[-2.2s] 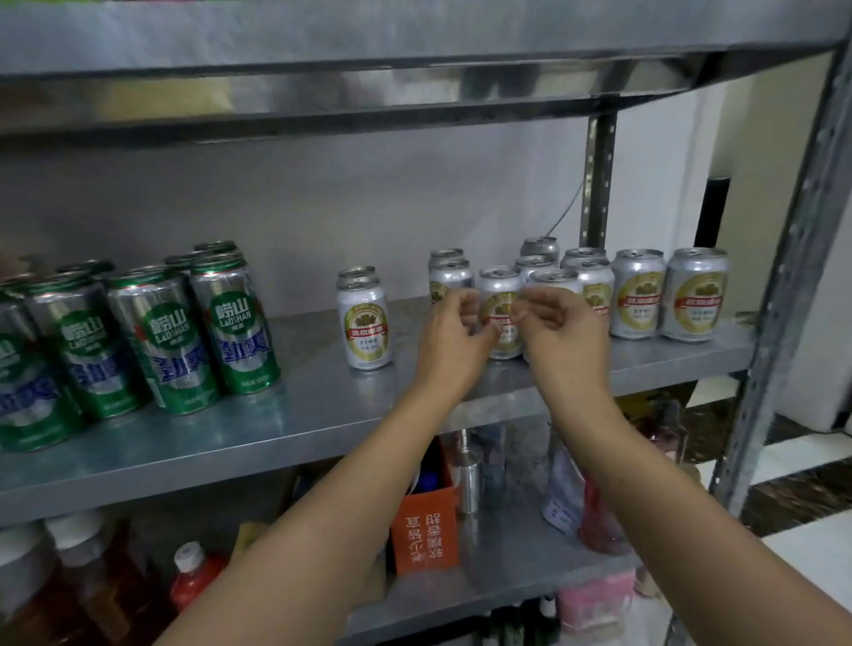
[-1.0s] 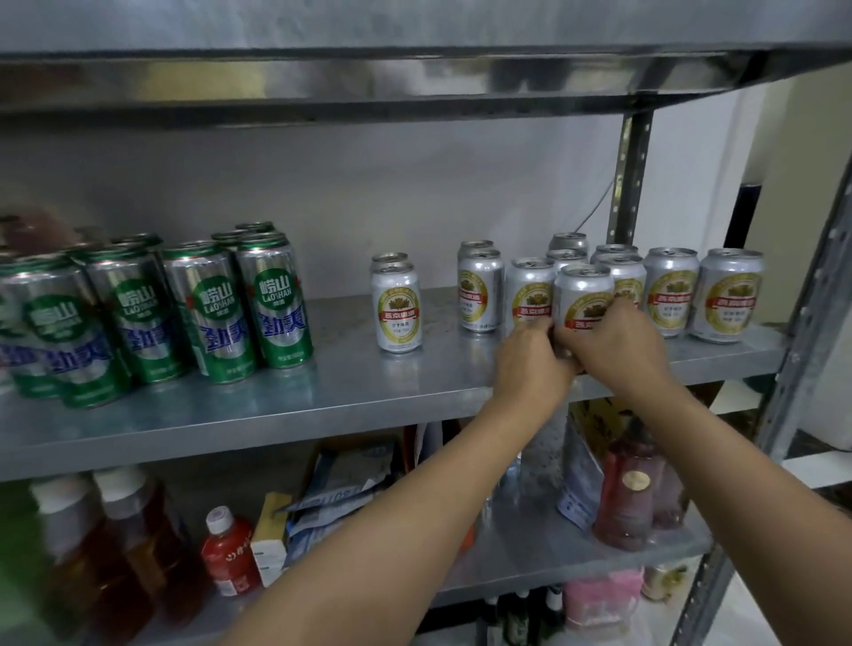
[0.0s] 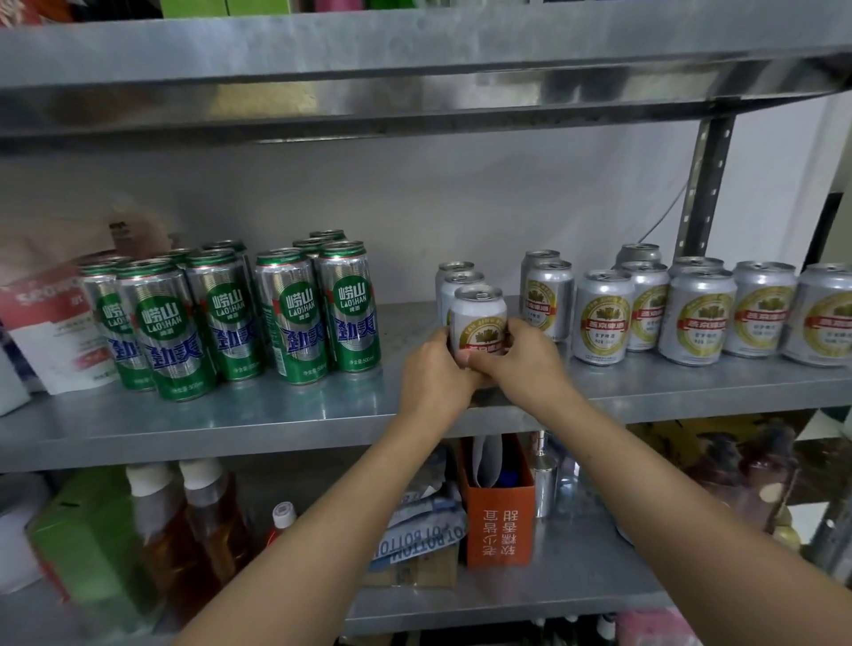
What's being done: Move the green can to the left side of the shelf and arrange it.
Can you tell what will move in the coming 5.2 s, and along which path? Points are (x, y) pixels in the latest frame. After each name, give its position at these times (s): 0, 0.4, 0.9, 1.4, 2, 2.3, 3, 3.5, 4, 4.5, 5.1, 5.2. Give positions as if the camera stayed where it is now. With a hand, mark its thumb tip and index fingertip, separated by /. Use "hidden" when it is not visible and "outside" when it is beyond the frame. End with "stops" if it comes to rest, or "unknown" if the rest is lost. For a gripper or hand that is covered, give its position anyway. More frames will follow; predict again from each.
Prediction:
silver beer can: (478, 329) (471, 328) (465, 289) stops
silver beer can: (603, 317) (603, 317) (603, 317) (604, 311) (554, 309) (487, 330) (475, 335) (479, 339) (475, 346) stops
silver beer can: (547, 300) (547, 300) (547, 300) (547, 300) (547, 300) (547, 300) (547, 300) (547, 300) (547, 300) (537, 298) (519, 270) (518, 273)
left hand: (489, 370)/(467, 341) (474, 365)/(462, 339) (494, 356)/(461, 328) (594, 340)/(586, 325) (561, 355)/(529, 324) (495, 378)/(470, 336) (485, 377)/(460, 339) (493, 345)/(467, 293) (531, 233)/(535, 225) (531, 255)/(522, 236) (539, 267)/(519, 240) (537, 274)/(519, 251)
right hand: (459, 354)/(481, 336) (453, 347)/(473, 330) (516, 325)/(543, 302) (590, 331)/(614, 329) (526, 347)/(555, 326) (460, 365)/(491, 343) (452, 364)/(484, 342) (493, 325)/(531, 303) (545, 281)/(571, 278) (522, 306)/(544, 282) (504, 290)/(520, 272) (504, 296)/(519, 278)

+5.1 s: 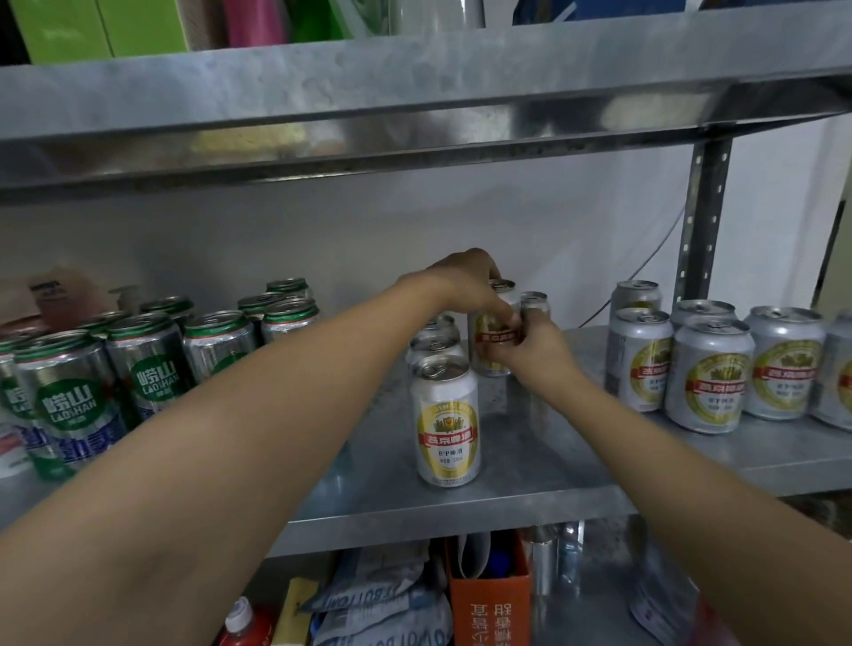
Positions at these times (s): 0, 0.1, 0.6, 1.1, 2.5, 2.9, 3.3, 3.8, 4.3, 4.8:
silver beer can: (494, 330) (493, 334) (476, 322) (477, 335) (484, 315) stops
silver beer can: (534, 305) (534, 305) (534, 305) (534, 305) (525, 336) (490, 363) (489, 358) (489, 359) (515, 354) (515, 354)
left hand: (520, 321)/(498, 286) (519, 327)/(499, 298) (483, 299)/(469, 295) (484, 307)/(472, 298) (543, 316)/(525, 278) (510, 337)/(492, 314) (487, 300)/(490, 299) (475, 313)/(490, 312) (600, 324)/(618, 285) (663, 396)/(612, 349)
right hand: (483, 345)/(500, 322) (484, 351)/(501, 329) (464, 336)/(480, 326) (480, 351)/(487, 346) (505, 362)/(529, 326) (470, 386)/(489, 351) (475, 390)/(497, 359) (479, 384)/(501, 358) (653, 370)/(659, 342) (673, 396)/(673, 371)

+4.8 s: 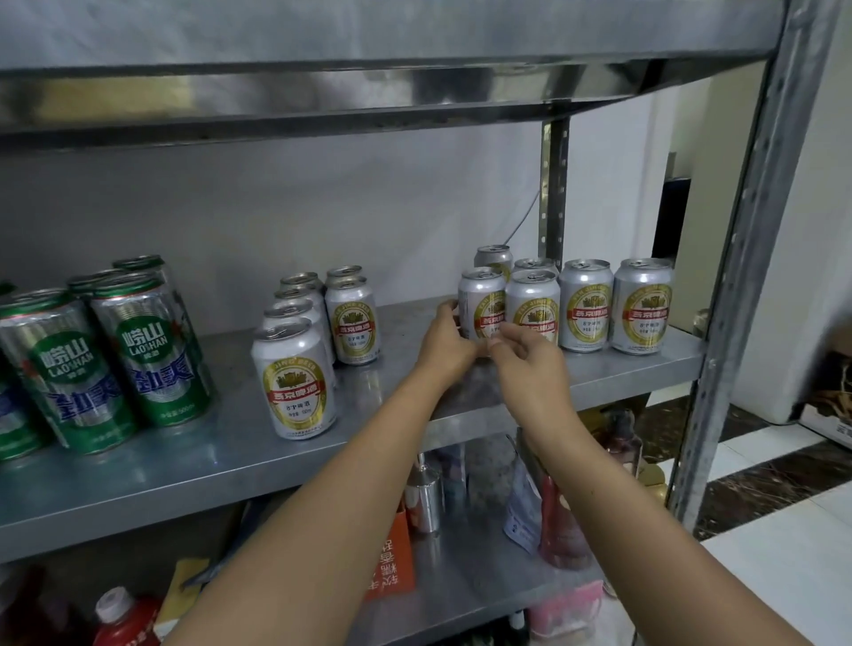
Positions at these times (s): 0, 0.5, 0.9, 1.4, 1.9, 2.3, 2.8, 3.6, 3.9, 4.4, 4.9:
silver beer can: (482, 306) (461, 325) (415, 331) (362, 330) (346, 334) (345, 319) stops
silver beer can: (534, 304) (534, 304) (534, 304) (534, 304) (534, 304) (534, 304) (533, 313) (433, 342) (392, 352) (364, 364) (363, 365)
left hand: (499, 341)/(465, 305) (480, 370)/(453, 336) (438, 399)/(416, 345) (396, 402)/(353, 346) (393, 408)/(344, 349) (468, 386)/(418, 329) (553, 347)/(511, 312) (453, 383)/(416, 350) (371, 416)/(361, 371) (319, 406)/(281, 368) (322, 404)/(281, 363)
right hand: (496, 337)/(502, 318) (466, 345)/(482, 307) (399, 358)/(423, 331) (369, 363)/(373, 338) (365, 366)/(364, 340) (440, 341)/(459, 305) (540, 330)/(558, 309) (418, 372)/(435, 330) (368, 373)/(391, 337) (341, 384)/(365, 344) (339, 381)/(372, 338)

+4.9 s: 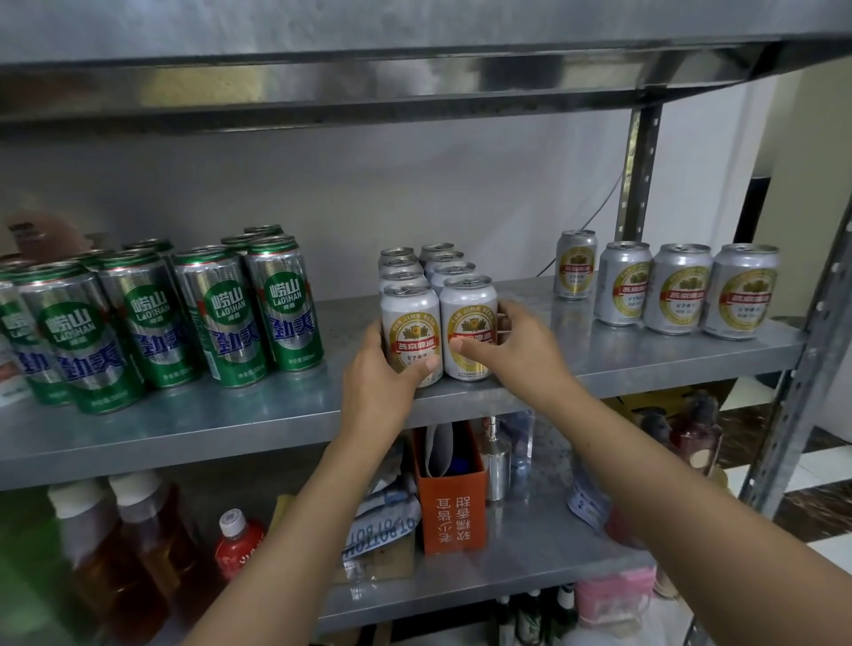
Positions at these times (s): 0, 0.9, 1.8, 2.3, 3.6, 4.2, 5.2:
silver beer can: (740, 290) (740, 290) (757, 273) (593, 235) (491, 250) (490, 246) hidden
silver beer can: (623, 284) (623, 284) (623, 284) (623, 284) (623, 284) (623, 284) (640, 256)
left hand: (437, 357)/(398, 320) (658, 319)/(648, 293) (693, 268)/(677, 255) (531, 225)/(562, 199) (451, 238)/(480, 245) (459, 229)/(487, 230) (638, 281)/(616, 264)
right hand: (453, 338)/(478, 304) (711, 283)/(750, 267) (720, 284)/(753, 269) (558, 253)/(587, 225) (472, 281)/(492, 264) (473, 279)/(500, 252) (605, 303)/(604, 292)

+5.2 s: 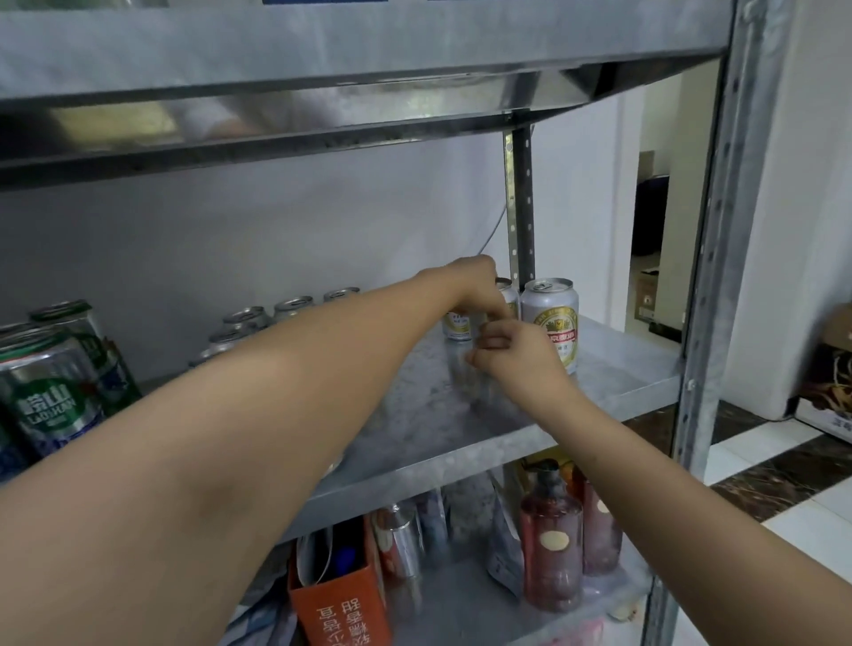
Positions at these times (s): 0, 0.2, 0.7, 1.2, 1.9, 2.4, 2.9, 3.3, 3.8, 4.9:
silver beer can: (501, 301) (460, 316) (365, 330) (339, 346) (335, 346) (330, 348) (326, 331) stops
silver beer can: (459, 324) (459, 324) (459, 324) (459, 324) (459, 324) (459, 324) (459, 324) (456, 296) (434, 306) (358, 374)
left hand: (509, 324)/(487, 305) (472, 313)/(461, 293) (383, 321)/(388, 277) (298, 292)/(341, 282) (317, 307)/(341, 295) (317, 309)/(341, 297) (380, 269)/(395, 271) (387, 261)/(401, 259) (390, 272)/(393, 259) (298, 327)/(341, 315)
right hand: (472, 355)/(474, 341) (484, 333)/(491, 315) (361, 351)/(382, 322) (344, 369)/(367, 337) (353, 366)/(382, 336) (353, 366)/(377, 337) (446, 300)/(465, 300) (438, 305)/(471, 289) (420, 306)/(451, 292) (351, 394)/(377, 355)

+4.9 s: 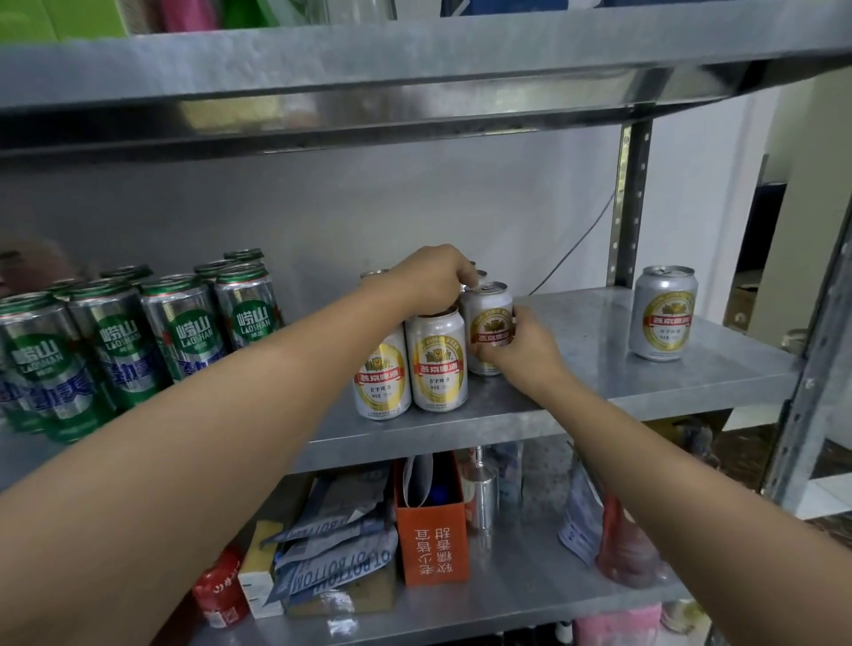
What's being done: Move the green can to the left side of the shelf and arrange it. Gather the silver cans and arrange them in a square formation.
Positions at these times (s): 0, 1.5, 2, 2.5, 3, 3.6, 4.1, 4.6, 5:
silver beer can: (663, 313) (663, 313) (666, 312) (660, 310) (588, 310) (499, 343) (494, 346) (461, 383) (461, 383)
left hand: (442, 282)/(474, 278) (614, 271)/(628, 260) (657, 283)/(621, 249) (681, 317)/(639, 291) (601, 334)/(582, 320) (518, 380)/(499, 351) (499, 393)/(487, 363) (287, 309)/(279, 268) (223, 324)/(214, 284)
right hand: (475, 346)/(497, 317) (637, 299)/(670, 265) (702, 300)/(767, 268) (652, 337)/(683, 298) (572, 348)/(589, 320) (485, 376)/(506, 339) (479, 383)/(498, 345) (296, 263)/(329, 210) (221, 276)/(258, 238)

